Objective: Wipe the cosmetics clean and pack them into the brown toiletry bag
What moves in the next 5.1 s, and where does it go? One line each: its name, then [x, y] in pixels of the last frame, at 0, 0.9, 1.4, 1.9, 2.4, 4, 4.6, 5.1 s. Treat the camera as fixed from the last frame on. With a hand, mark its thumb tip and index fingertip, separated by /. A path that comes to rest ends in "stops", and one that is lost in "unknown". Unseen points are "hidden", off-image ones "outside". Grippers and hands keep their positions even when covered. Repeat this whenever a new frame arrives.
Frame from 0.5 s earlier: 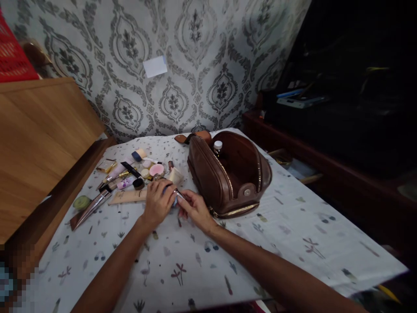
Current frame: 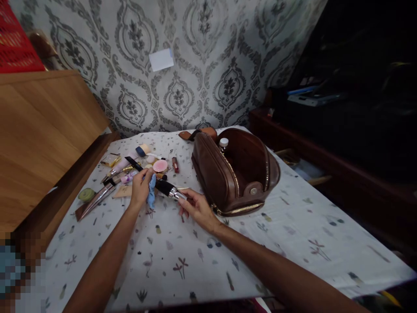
black bottle with silver cap: [169, 190] [176, 187] [179, 197] [265, 177] [329, 123] [215, 143] [214, 139] [216, 142]
small blue cloth: [151, 192] [155, 193] [158, 200] [223, 179] [225, 169] [226, 181] [225, 183] [219, 181]
left hand: [153, 168]/[155, 178] [160, 175]/[159, 184] [165, 171]/[164, 184] [221, 148]/[222, 161] [234, 145]/[232, 145] [220, 168]/[234, 155] [221, 168]/[229, 156] [220, 168]/[222, 159]
right hand: [177, 199]/[174, 194] [184, 190]/[185, 185] [187, 211]/[183, 196] [312, 191]/[299, 176] [363, 118]/[350, 127] [221, 144]/[214, 140] [219, 144]/[213, 141] unknown

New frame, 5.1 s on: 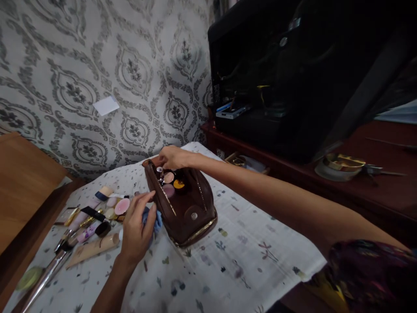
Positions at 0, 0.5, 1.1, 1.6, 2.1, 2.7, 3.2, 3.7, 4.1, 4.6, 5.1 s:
cream tube with white cap: [141, 230] [141, 230] [141, 230] [136, 234] [134, 238] [135, 236] [125, 245] [128, 241] [126, 242] [127, 242] [130, 256]
small blue cloth: [153, 218] [100, 244] [115, 242] [126, 240] [124, 236] [116, 238] [109, 240] [114, 230] [115, 232] [124, 214] [129, 241]
round jar with pink lid: [122, 207] [122, 207] [122, 207] [122, 207] [122, 207] [122, 207] [122, 207] [127, 205] [128, 205] [126, 205] [135, 228]
left hand: [152, 205]/[155, 193] [96, 218]/[101, 214] [131, 228]/[134, 224] [124, 232]/[130, 225] [117, 235]/[126, 225] [117, 236]/[127, 223] [115, 206]/[117, 202] [132, 205]/[126, 201] [131, 209]/[131, 196] [131, 212]/[130, 195] [138, 238]/[135, 215]

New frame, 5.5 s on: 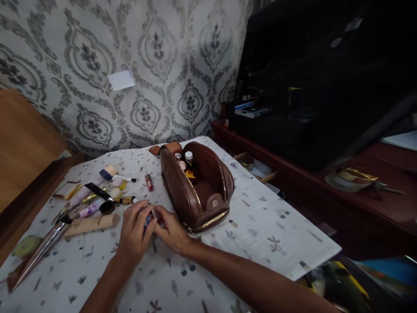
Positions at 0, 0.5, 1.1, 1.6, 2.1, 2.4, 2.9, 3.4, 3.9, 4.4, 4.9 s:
small blue cloth: [149, 219] [132, 234] [132, 240] [129, 240] [130, 251] [134, 247] [145, 232] [138, 227] [132, 223] [126, 218] [122, 236]
round jar with pink lid: [154, 214] [141, 223] [142, 226] [144, 230] [142, 240] [141, 244] [152, 225] [142, 219] [142, 218] [141, 218] [138, 222]
left hand: [148, 217]/[151, 206] [127, 205]/[134, 208] [122, 209]/[135, 211] [117, 213]/[137, 216] [123, 211]/[138, 221] [131, 211]/[141, 216] [161, 234]/[150, 205] [135, 220]/[135, 201] [132, 215]/[138, 200] [137, 223]/[138, 201] [143, 237]/[142, 220]
right hand: [149, 220]/[147, 214] [146, 231]/[142, 218] [146, 221]/[144, 205] [139, 239]/[141, 209] [139, 235]/[130, 225] [133, 254]/[129, 219] [150, 212]/[145, 210] [145, 215]/[141, 216] [146, 216]/[148, 213] [142, 222]/[146, 204] [142, 220]/[137, 204]

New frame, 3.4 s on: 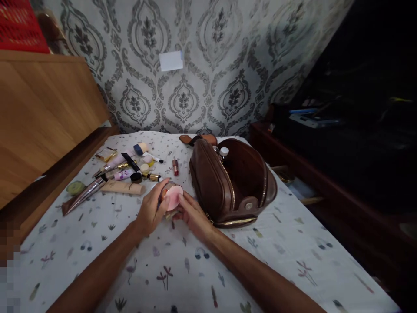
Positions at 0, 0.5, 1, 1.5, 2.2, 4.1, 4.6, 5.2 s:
small blue cloth: [170, 203] [164, 197] [159, 192] [162, 205] [215, 172] [212, 185] stops
round jar with pink lid: [173, 197] [173, 196] [172, 196] [177, 198] [255, 161] [226, 185] [224, 185] [221, 185]
left hand: [167, 196]/[169, 179] [165, 190]/[170, 180] [170, 199]/[171, 181] [178, 212]/[181, 197] [227, 185]/[235, 178] [218, 191]/[233, 184] stops
right hand: [179, 194]/[171, 194] [180, 195]/[178, 193] [176, 200]/[176, 185] [183, 197]/[174, 183] [255, 167]/[248, 146] [214, 171]/[216, 165] unknown

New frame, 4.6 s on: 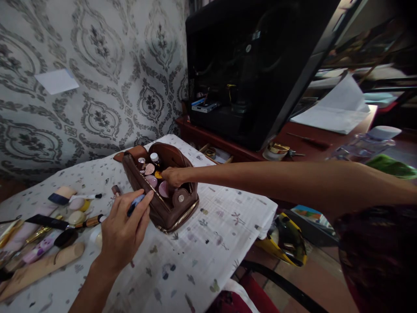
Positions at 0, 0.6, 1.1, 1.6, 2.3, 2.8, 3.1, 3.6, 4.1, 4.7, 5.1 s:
cream tube with white cap: [98, 238] [98, 238] [98, 238] [98, 238] [119, 237] [98, 250] [97, 253] [103, 255] [108, 248] [96, 259] [85, 263]
small blue cloth: [136, 203] [137, 202] [133, 205] [95, 243] [96, 235] [28, 268] [65, 253] [89, 253] [82, 257] [68, 268] [91, 268]
left hand: [145, 205]/[153, 193] [145, 206]/[154, 192] [141, 211]/[150, 195] [102, 235]/[107, 223] [104, 234]/[106, 220] [38, 251]/[43, 244] [70, 246]/[74, 235] [96, 242]/[101, 232] [90, 242]/[97, 238] [77, 251]/[87, 245] [83, 246]/[98, 242]

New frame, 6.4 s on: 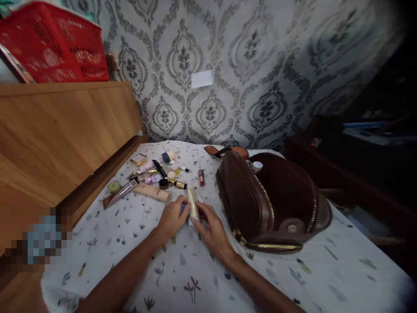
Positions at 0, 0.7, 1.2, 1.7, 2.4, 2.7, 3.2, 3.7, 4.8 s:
cream tube with white cap: [193, 206] [181, 206] [186, 206] [186, 206] [186, 206] hidden hidden hidden hidden
small blue cloth: [183, 207] hidden hidden hidden [158, 206] [183, 198] [198, 215] [186, 199] [193, 205]
pale pink tube: [147, 165] [147, 165] [147, 165] [143, 164] [185, 231] [193, 220] [202, 212] [199, 221] [194, 236]
left hand: [188, 204]/[189, 208] [154, 174]/[155, 173] [146, 170]/[142, 166] [138, 168]/[135, 165] [175, 206]/[177, 202] [187, 189]/[186, 181] [198, 218]/[197, 197] [193, 197]/[195, 195] [194, 208]/[196, 203]
right hand: [194, 218]/[193, 202] [193, 225]/[184, 212] [194, 225]/[186, 210] [194, 221]/[189, 211] [187, 226]/[179, 227] [194, 219]/[186, 212] [204, 210]/[200, 197] [200, 209]/[190, 209] [199, 220]/[194, 216]

